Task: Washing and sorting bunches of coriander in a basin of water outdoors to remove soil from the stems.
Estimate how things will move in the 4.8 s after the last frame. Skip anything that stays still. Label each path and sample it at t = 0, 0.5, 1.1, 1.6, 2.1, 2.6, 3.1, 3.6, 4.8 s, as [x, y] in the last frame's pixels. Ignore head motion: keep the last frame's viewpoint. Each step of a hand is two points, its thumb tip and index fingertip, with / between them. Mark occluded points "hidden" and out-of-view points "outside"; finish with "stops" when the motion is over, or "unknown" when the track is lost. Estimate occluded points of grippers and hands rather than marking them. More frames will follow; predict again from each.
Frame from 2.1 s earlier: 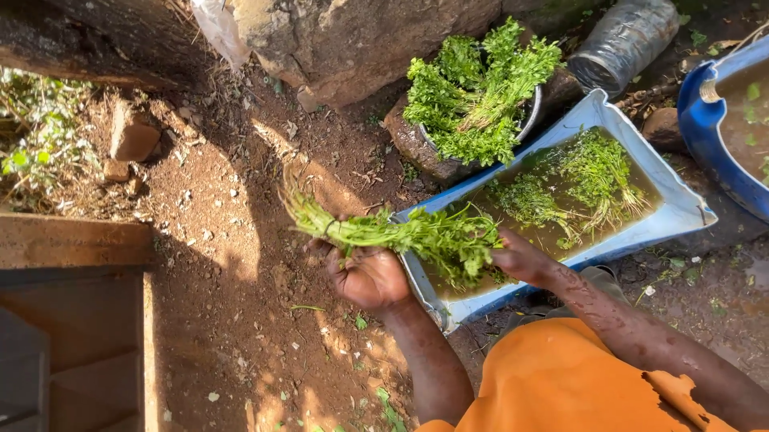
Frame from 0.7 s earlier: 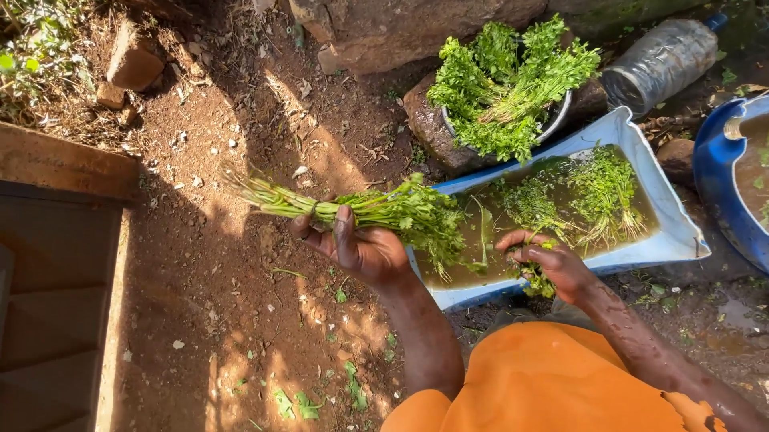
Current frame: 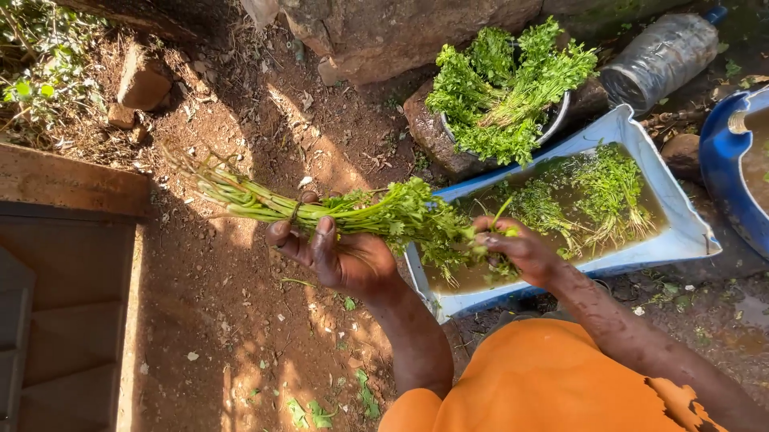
long tied coriander bunch: [342, 216] [338, 212] [345, 218] [345, 225] [362, 216] [366, 220] [364, 222] [360, 229] [375, 212]
handful of loose coriander sprigs: [501, 254] [507, 271] [501, 273] [527, 244] [491, 245] [493, 259] [504, 267] [507, 254] [487, 267]
left hand: [330, 225]/[290, 230] [328, 216]/[290, 219] [330, 228]/[290, 223] [309, 228]/[279, 231] [283, 218]/[261, 207] [283, 221]/[270, 209] [298, 225]/[286, 225] [335, 241]/[308, 246] [324, 213]/[310, 202]
right hand: [486, 236]/[473, 237] [497, 254]/[475, 256] [492, 251]/[479, 256] [542, 210]/[533, 209] [469, 230]/[468, 211] [476, 242]/[458, 248] [490, 259]/[477, 261] [522, 229]/[513, 228] [475, 236]/[459, 247]

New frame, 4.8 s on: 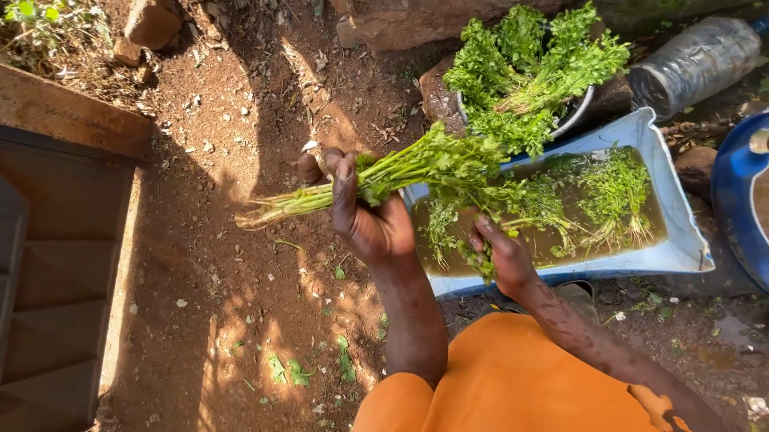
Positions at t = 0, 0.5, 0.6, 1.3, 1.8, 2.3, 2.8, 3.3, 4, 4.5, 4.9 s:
long tied coriander bunch: [382, 178] [385, 182] [381, 182] [357, 192] [357, 194] [367, 197] [346, 218] [317, 238] [442, 222] stops
handful of loose coriander sprigs: [487, 250] [466, 241] [468, 240] [468, 249] [447, 249] [454, 245] [496, 231] [511, 209] hidden hidden hidden
left hand: [329, 171]/[316, 158] [352, 177]/[344, 161] [343, 178]/[343, 164] [308, 200]/[310, 184] [317, 198]/[320, 183] [332, 194]/[335, 181] [295, 223]/[284, 205] [283, 211]/[261, 155] [347, 242]/[345, 224] [453, 277]/[446, 265] [496, 271]/[487, 263]
right hand: [479, 217]/[461, 227] [447, 215]/[441, 225] [455, 220]/[455, 236] [454, 217]/[458, 237] [434, 225]/[432, 224] [434, 221]/[437, 218] [505, 200]/[503, 202] [500, 235]/[508, 203] [526, 235]/[527, 223] [514, 224]/[514, 194] [526, 219]/[522, 207]

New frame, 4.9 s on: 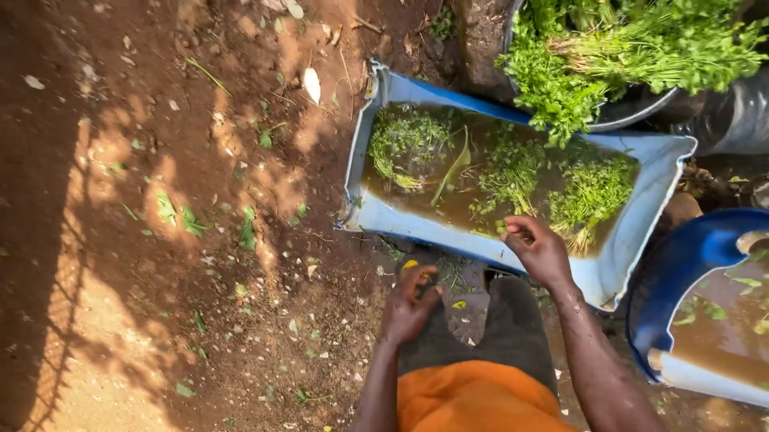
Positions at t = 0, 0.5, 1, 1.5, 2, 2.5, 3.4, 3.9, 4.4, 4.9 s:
long tied coriander bunch: [402, 144] [402, 144] [428, 191] [486, 217] [480, 231] [477, 239] [481, 248] [478, 286] [570, 228] [629, 55]
left hand: [441, 290]/[435, 270] [422, 205]/[420, 197] [405, 205]/[418, 205] [467, 189]/[471, 181] [467, 186]/[467, 173] [474, 208]/[467, 199] [482, 198]/[478, 196] [449, 158]/[453, 157] [440, 223]/[431, 210] [453, 229]/[448, 217]
right hand: [504, 239]/[508, 219] [409, 162]/[414, 148] [430, 212]/[426, 221] [492, 244]/[474, 247] [485, 249]/[476, 249] [483, 257]/[475, 257] [485, 261]/[474, 260] [494, 311]/[476, 314] [563, 253]/[573, 234] [598, 50]/[618, 29]

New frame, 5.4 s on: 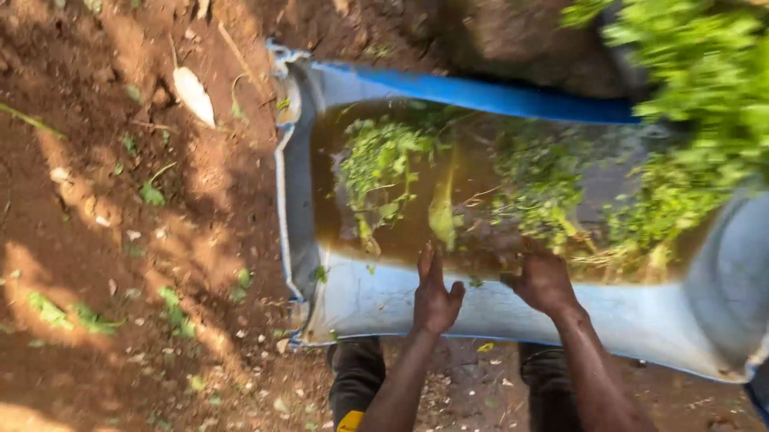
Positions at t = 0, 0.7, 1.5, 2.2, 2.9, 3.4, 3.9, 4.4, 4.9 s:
small leafy coriander bunch: [375, 174] [353, 167] [432, 236] [472, 239] [487, 243] [485, 241] [465, 238] stops
left hand: [457, 284]/[441, 248] [381, 255]/[355, 233] [456, 282]/[454, 260] [477, 292]/[474, 272] [479, 296]/[479, 282] [478, 294]/[482, 281] [461, 295]/[458, 278] [458, 282]/[451, 277] [459, 284]/[445, 277]
right hand: [492, 258]/[498, 235] [365, 232]/[339, 242] [455, 304]/[455, 285] [545, 260]/[554, 261] [593, 218]/[605, 207] [584, 210]/[595, 206] [460, 262]/[459, 252] [476, 270]/[475, 254] [480, 277]/[484, 266]

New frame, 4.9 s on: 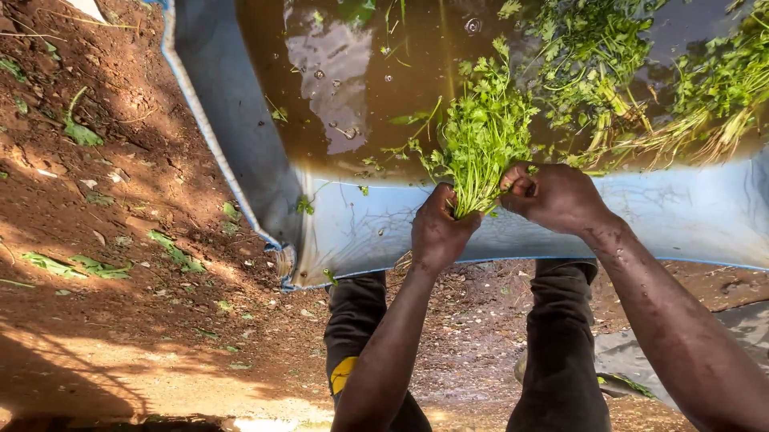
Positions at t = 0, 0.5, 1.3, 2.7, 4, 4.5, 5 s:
small leafy coriander bunch: [481, 156] [485, 153] [483, 150] [480, 146] [394, 181] [333, 154] [368, 228]
left hand: [474, 210]/[456, 203] [487, 214]/[460, 207] [484, 201]/[465, 198] [479, 206]/[464, 184] [381, 245]/[369, 199] [351, 159]/[358, 162] [383, 302]/[371, 268]
right hand: [501, 199]/[506, 183] [605, 141]/[607, 149] [503, 198]/[499, 190] [477, 195]/[495, 175] [513, 82]/[511, 83] [445, 125]/[444, 99] [427, 253]/[419, 234]

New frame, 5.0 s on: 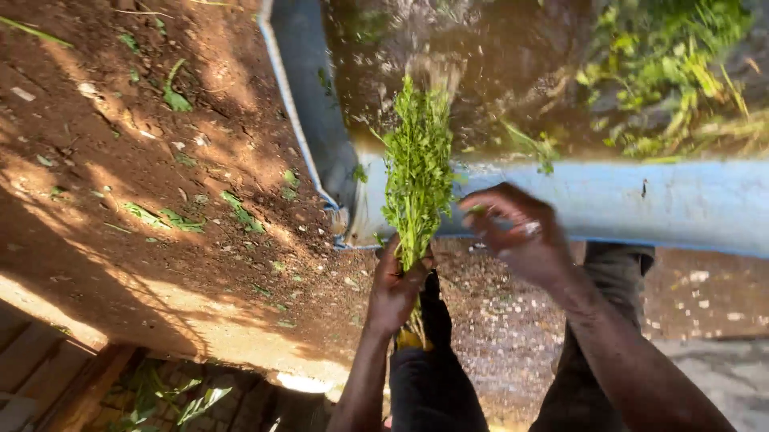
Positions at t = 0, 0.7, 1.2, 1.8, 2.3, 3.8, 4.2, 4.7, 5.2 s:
small leafy coriander bunch: [417, 192] [496, 220] [516, 212] [529, 215] [526, 214] [533, 208] [532, 208] [501, 225] [517, 221]
left hand: [425, 263]/[417, 231] [474, 271]/[476, 243] [474, 265]/[476, 243] [490, 260]/[492, 237] [502, 262]/[505, 239] [518, 262]/[518, 232] [512, 265]/[512, 232] [490, 283]/[493, 253] [518, 299]/[514, 261]
right hand: [473, 219]/[467, 199] [561, 286]/[551, 275] [531, 266]/[533, 237] [530, 271]/[526, 260] [535, 265]/[531, 242] [535, 256]/[528, 254] [593, 244]/[573, 241] [599, 228]/[578, 224] [567, 213]/[555, 208]

